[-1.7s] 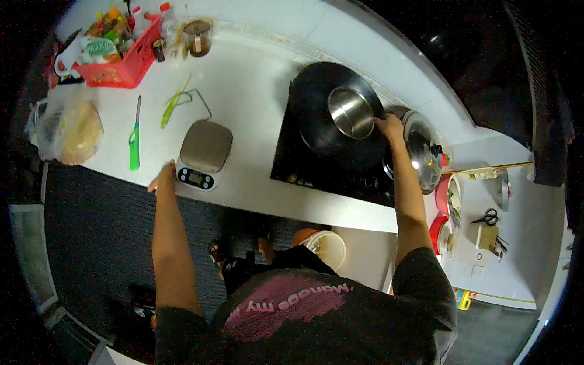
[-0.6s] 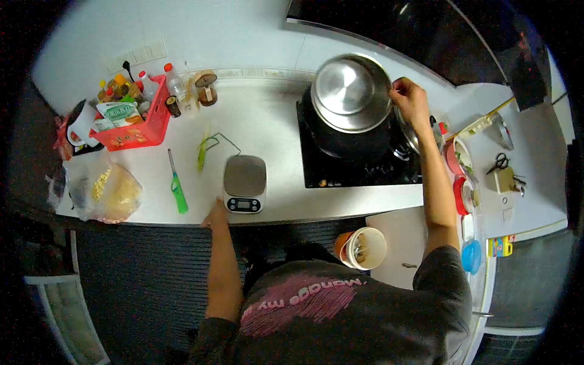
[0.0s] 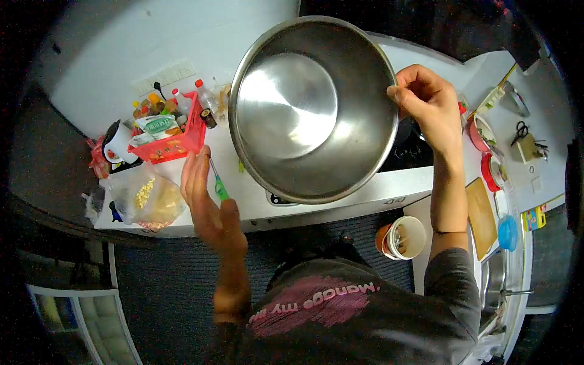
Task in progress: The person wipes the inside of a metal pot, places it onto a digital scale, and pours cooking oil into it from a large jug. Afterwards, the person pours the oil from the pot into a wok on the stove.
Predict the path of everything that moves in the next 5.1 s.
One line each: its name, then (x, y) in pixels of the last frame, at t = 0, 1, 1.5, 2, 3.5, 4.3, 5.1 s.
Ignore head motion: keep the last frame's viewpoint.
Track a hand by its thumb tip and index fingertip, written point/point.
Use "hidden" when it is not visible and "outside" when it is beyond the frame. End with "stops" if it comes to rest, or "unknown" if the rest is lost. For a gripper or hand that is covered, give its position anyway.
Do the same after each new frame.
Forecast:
stainless steel pot: (313, 109) (345, 153) (347, 133) (349, 121) (370, 95) (371, 76) (329, 324)
left hand: (228, 194)/(203, 156) (257, 201)/(224, 154) (263, 183)/(231, 135) (279, 151)/(257, 108) (389, 119)/(380, 103) (397, 125)/(398, 107) (336, 329)/(323, 325)
right hand: (392, 89)/(396, 91) (446, 136)/(450, 137) (444, 126)/(449, 128) (428, 114)/(436, 120) (416, 80)/(424, 84) (417, 65)/(426, 70) (314, 304)/(313, 299)

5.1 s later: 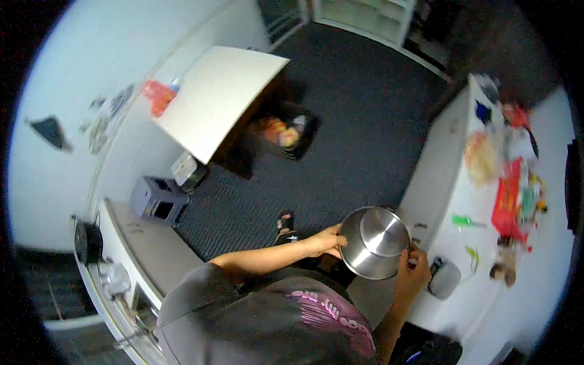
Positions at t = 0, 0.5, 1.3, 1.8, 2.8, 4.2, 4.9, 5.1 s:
stainless steel pot: (374, 242) (211, 172) (169, 143) (156, 151) (209, 117) (422, 348) outside outside
white paper tissue: hidden hidden hidden (175, 78) (205, 105) (414, 329) (428, 355) (430, 358)
left hand: (359, 242)/(363, 231) (208, 191)/(216, 186) (166, 156)/(170, 155) (152, 158)/(154, 159) (190, 126)/(201, 120) (422, 326)/(417, 328) (470, 273)/(471, 269) (458, 250)/(458, 246)
right hand: (418, 249)/(424, 252) (223, 158)/(226, 157) (164, 113)/(168, 113) (176, 81)/(179, 82) (205, 100)/(209, 96) (405, 329)/(408, 327) outside outside/(430, 364)

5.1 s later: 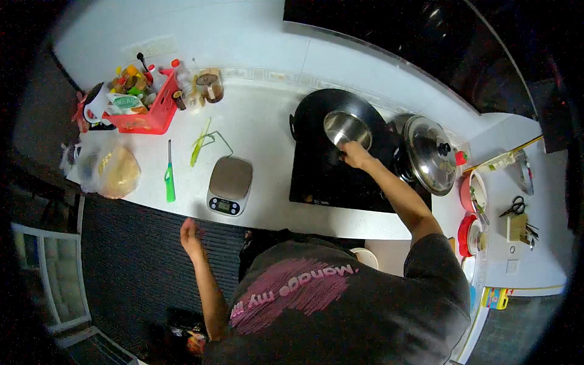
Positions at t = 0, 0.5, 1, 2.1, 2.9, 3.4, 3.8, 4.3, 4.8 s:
stainless steel pot: (347, 130) (350, 132) (357, 134) (353, 133) (354, 131) (351, 130) (353, 129) (351, 133) (326, 138)
white paper tissue: (326, 185) (342, 144) hidden hidden hidden hidden hidden (347, 147) (332, 138)
left hand: (192, 223)/(190, 218) (185, 229)/(183, 225) (185, 252)/(183, 249) (193, 252)/(191, 248) (195, 246)/(195, 242) (193, 246)/(193, 242) (194, 244)/(193, 240) (194, 233)/(193, 228) (286, 162)/(288, 141)
right hand: (344, 157)/(341, 151) (339, 140)/(340, 148) (339, 136)/(340, 135) (349, 149)/(349, 147) (340, 142)/(337, 140) (341, 145)/(339, 143) (335, 140)/(337, 140) (343, 144)/(342, 148) (351, 152)/(346, 147)

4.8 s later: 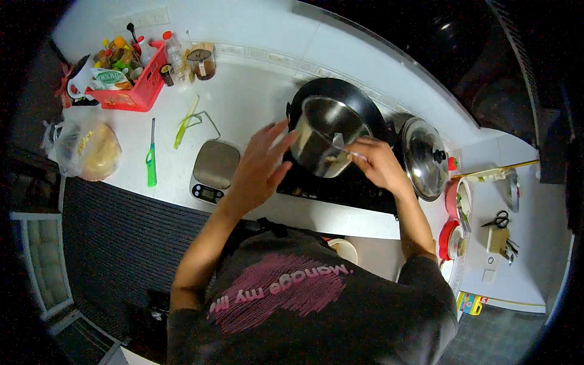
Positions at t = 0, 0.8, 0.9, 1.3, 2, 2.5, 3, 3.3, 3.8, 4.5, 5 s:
stainless steel pot: (328, 137) (158, 239) (160, 242) (196, 176) (211, 156) (209, 160) stops
white paper tissue: (339, 141) (329, 108) (306, 130) (274, 205) (277, 206) (261, 182) stops
left hand: (286, 163)/(290, 141) (165, 263)/(156, 258) (166, 266)/(156, 261) (202, 207)/(196, 203) (201, 191)/(204, 182) (163, 207)/(163, 195) (164, 343)/(164, 343) (150, 339)/(151, 337) (113, 325)/(115, 323) (121, 362)/(122, 361) (142, 360)/(146, 362)
right hand: (355, 157)/(351, 151) (323, 119)/(321, 113) (314, 134)/(308, 130) (289, 209)/(285, 212) (266, 223)/(269, 217) (249, 198)/(257, 183) (199, 264)/(193, 256) (179, 259)/(180, 252) (125, 234)/(126, 231) (57, 288)/(58, 285) (73, 310)/(73, 307)

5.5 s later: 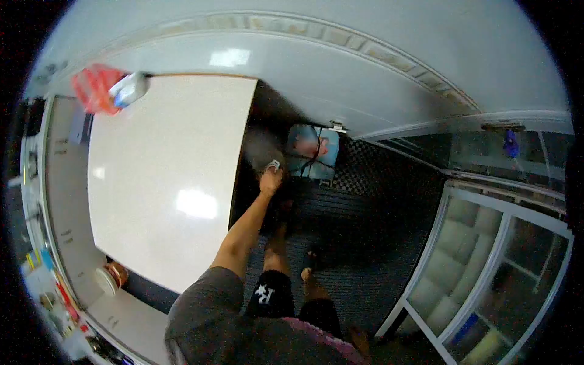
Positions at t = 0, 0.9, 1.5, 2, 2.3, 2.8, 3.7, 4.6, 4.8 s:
large jug of cooking oil: (273, 165) outside outside outside outside outside outside outside outside
left hand: (276, 170)/(274, 168) outside outside outside outside outside outside outside outside
right hand: (344, 317)/(344, 315) outside outside outside outside outside outside outside outside

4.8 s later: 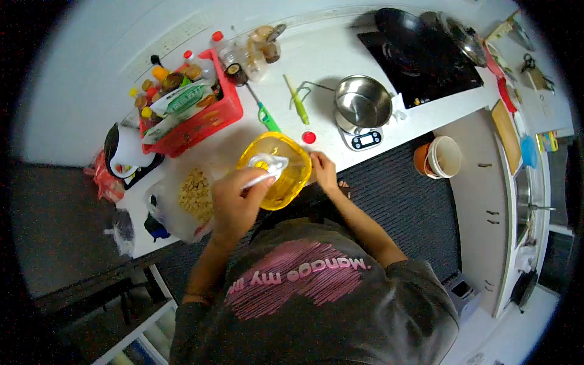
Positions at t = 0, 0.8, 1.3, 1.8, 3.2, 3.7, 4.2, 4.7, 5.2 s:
large jug of cooking oil: (275, 171) (368, 192) (424, 167) (369, 180) (426, 162) (427, 161) (428, 164) stops
left hand: (271, 182)/(269, 178) (442, 229)/(431, 218) (427, 199)/(417, 194) (450, 195)/(442, 189) (417, 128)/(415, 120) stops
right hand: (313, 156)/(313, 154) (367, 169)/(364, 164) (384, 154)/(382, 140) (364, 175)/(354, 177) (459, 176)/(447, 166) (460, 174)/(449, 166) (459, 174)/(447, 168) (459, 178)/(448, 171) (463, 175)/(452, 168)

